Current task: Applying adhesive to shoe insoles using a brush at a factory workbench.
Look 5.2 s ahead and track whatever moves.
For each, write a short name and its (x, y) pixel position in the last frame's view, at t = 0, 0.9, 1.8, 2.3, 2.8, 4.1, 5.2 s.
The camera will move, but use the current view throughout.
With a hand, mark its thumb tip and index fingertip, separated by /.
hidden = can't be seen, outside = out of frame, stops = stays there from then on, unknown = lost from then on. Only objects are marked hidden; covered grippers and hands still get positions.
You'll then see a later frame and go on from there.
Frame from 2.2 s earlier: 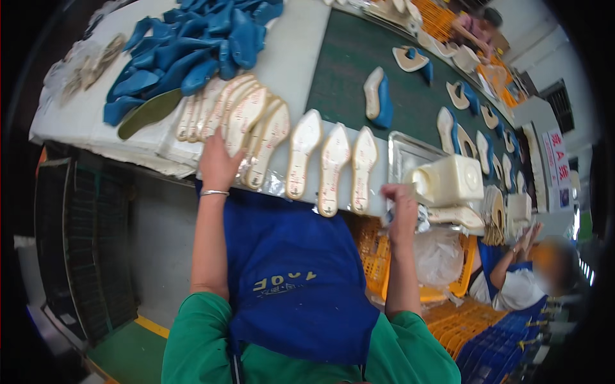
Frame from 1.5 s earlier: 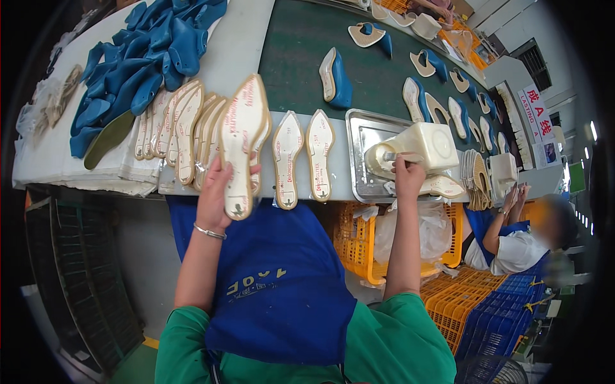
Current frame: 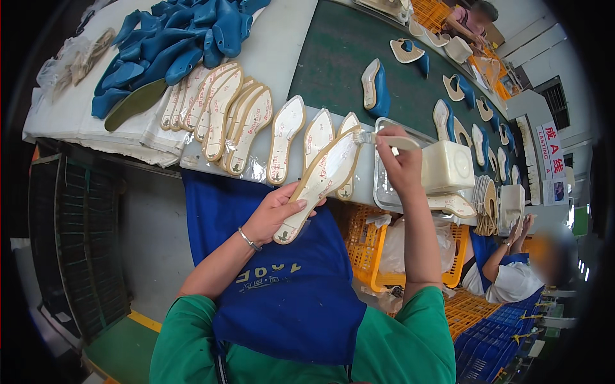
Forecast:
glue brush with pale handle: (389, 141) (398, 148) (360, 183) (360, 161) (341, 163) (389, 104) (327, 161)
white pointed insole with tan edge: (322, 180) (326, 181) (313, 174) (307, 177) (304, 174) (312, 171) (304, 103)
left hand: (307, 202)/(318, 184) (305, 204)/(317, 186) (304, 194)/(313, 175) (306, 197)/(313, 173) (305, 199)/(311, 172) (296, 204)/(304, 177) (299, 127)/(303, 109)
right hand: (377, 141)/(376, 138) (387, 148)/(387, 145) (349, 181)/(348, 178) (351, 157)/(349, 158) (324, 162)/(327, 161) (377, 102)/(378, 108) (310, 155)/(303, 158)

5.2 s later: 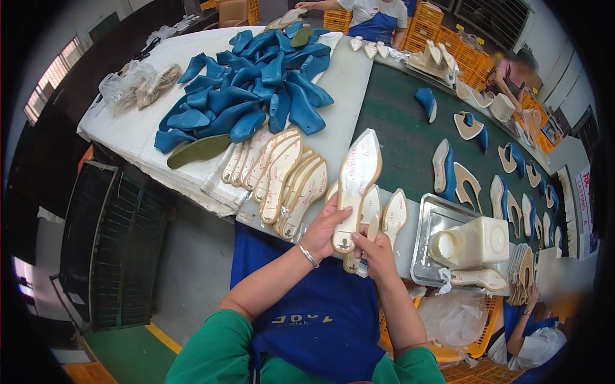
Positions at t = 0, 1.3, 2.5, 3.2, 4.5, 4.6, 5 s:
glue brush with pale handle: (370, 240) (431, 265) (408, 168) (381, 143) (458, 257) (455, 262) (441, 256)
white pointed insole with tan edge: (356, 187) (439, 210) (402, 136) (378, 142) stops
white pointed insole with tan edge: (280, 178) (280, 178) (280, 178) (280, 173) (338, 217) (346, 226) (362, 252)
blue plastic shoe last: (305, 111) (369, 141) (388, 149) stops
left hand: (349, 208)/(354, 189) (356, 145)/(363, 144) (358, 149)/(353, 138) (287, 211)/(285, 200) (332, 238)/(339, 220) (339, 246)/(346, 229) (346, 270)/(355, 254)
right hand: (356, 234)/(349, 235) (423, 255)/(419, 251) (397, 172)/(397, 176) (375, 149)/(382, 152) (458, 251)/(454, 253) (458, 257)/(453, 259) (447, 253)/(442, 250)

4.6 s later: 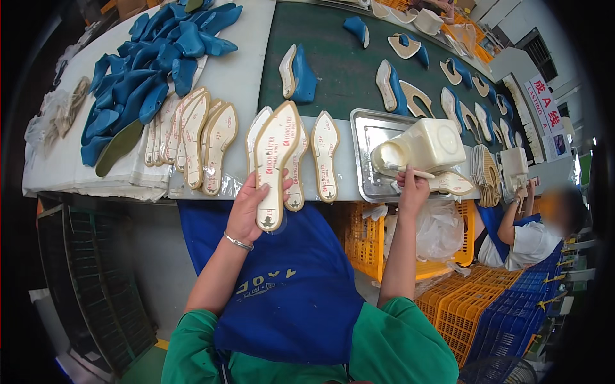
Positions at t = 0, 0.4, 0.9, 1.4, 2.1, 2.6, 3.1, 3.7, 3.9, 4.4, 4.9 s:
glue brush with pale handle: (408, 172) (385, 166) (354, 144) (350, 136) (335, 149) (346, 117) (314, 192) (305, 186) (302, 166) (298, 150) (310, 156)
white pointed insole with tan edge: (275, 163) (301, 185) (297, 187) (291, 186) (283, 186) (288, 192) (279, 187) (273, 185) stops
left hand: (267, 185)/(272, 165) (285, 209)/(291, 189) (277, 216)/(286, 196) (271, 216)/(281, 194) (264, 217)/(273, 194) (265, 223)/(276, 200) (266, 210)/(274, 190) (265, 206)/(270, 185) (270, 208)/(272, 186) (271, 212)/(273, 189) (263, 211)/(268, 189)
right hand: (409, 165)/(405, 169) (390, 160)/(384, 158) (342, 150)/(343, 145) (336, 140)/(337, 136) (326, 151)/(327, 148) (336, 120)/(337, 122) (304, 188)/(304, 188) (291, 188)/(292, 185) (288, 171)/(290, 167) (283, 152)/(289, 154) (301, 150)/(303, 151)

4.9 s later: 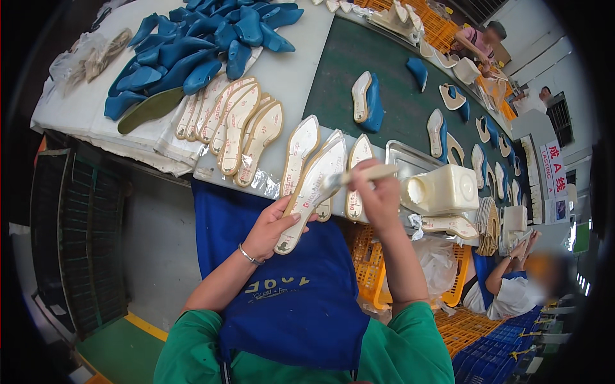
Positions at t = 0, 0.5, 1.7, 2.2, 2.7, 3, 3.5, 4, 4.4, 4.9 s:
glue brush with pale handle: (363, 176) (376, 149) (338, 212) (370, 213) (455, 236) (453, 235) (437, 245) (431, 197) (431, 200) (433, 209)
white pointed insole with tan edge: (313, 192) (316, 196) (318, 162) (370, 158) (477, 194) stops
white pointed insole with tan edge: (238, 127) (238, 127) (238, 127) (238, 127) (238, 127) (238, 127) (242, 113) (228, 113) (273, 134) (327, 177)
left hand: (300, 215)/(307, 195) (299, 221)/(307, 200) (300, 178)/(302, 158) (235, 162)/(245, 171) (241, 153)/(234, 129) (223, 140)/(206, 122) (232, 137)/(221, 126) (225, 129)/(228, 117) (260, 153)/(273, 147) (312, 203)/(321, 187)
right hand: (358, 167)/(357, 169) (370, 143)/(369, 146) (321, 209)/(317, 205) (360, 208)/(356, 201) (469, 219)/(466, 213) (469, 220)/(464, 216) (451, 238)/(441, 235) (428, 193)/(425, 194) (431, 196)/(426, 198) (435, 204)/(428, 202)

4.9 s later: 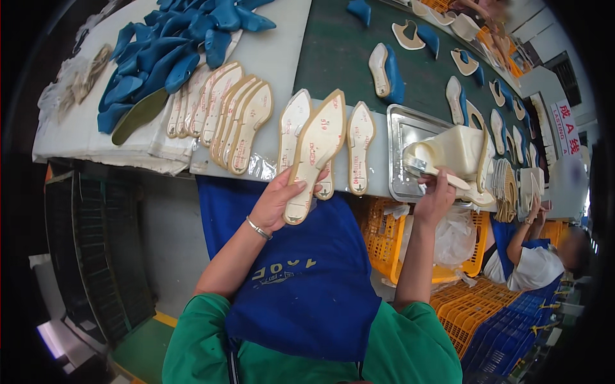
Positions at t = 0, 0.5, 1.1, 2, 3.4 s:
glue brush with pale handle: (440, 175) (364, 127) (378, 112) (380, 115) (323, 174)
white pointed insole with tan edge: (316, 154) (313, 173) (308, 173) (303, 173) (287, 170)
left hand: (305, 183)/(314, 164) (302, 200)/(305, 167) (296, 200)/(301, 168) (289, 199)/(296, 168) (287, 187)/(289, 156)
right hand: (441, 170)/(433, 168) (354, 131)/(356, 127) (371, 115)/(370, 113) (369, 118)/(368, 116) (317, 167)/(317, 167)

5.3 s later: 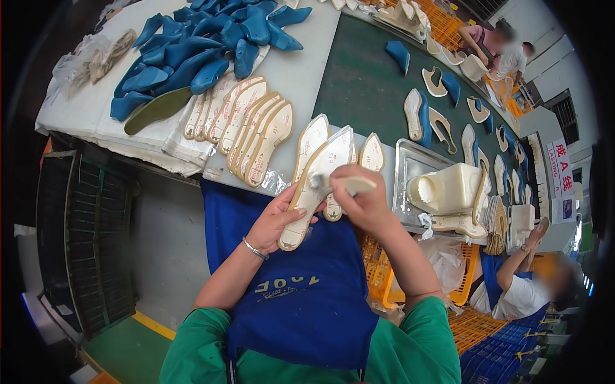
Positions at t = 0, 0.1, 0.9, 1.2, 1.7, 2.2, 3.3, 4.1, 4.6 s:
glue brush with pale handle: (346, 183) (355, 164) (407, 145) (350, 180) (356, 196) (392, 189) (400, 211) (399, 151) (395, 117)
white pointed insole with tan edge: (317, 185) (316, 187) (310, 181) (304, 146) (346, 121) (382, 126) (389, 158) (345, 81) (345, 82)
blue plastic shoe last: (283, 38) (283, 38) (283, 38) (283, 38) (283, 38) (282, 40) (348, 95) (358, 85) (358, 85)
left hand: (305, 211)/(311, 183) (306, 212)/(311, 184) (299, 208)/(303, 178) (300, 174)/(302, 149) (309, 115)/(314, 107) (291, 43)/(266, 51) (340, 113)/(330, 99) (257, 139)/(255, 122) (265, 159)/(257, 148)
right hand: (340, 177)/(341, 174) (346, 163)/(347, 162) (405, 138)/(398, 143) (347, 173)/(338, 177) (352, 176)/(345, 177) (385, 183)/(377, 180) (390, 209)/(384, 207) (347, 99)/(353, 99) (390, 103)/(385, 112)

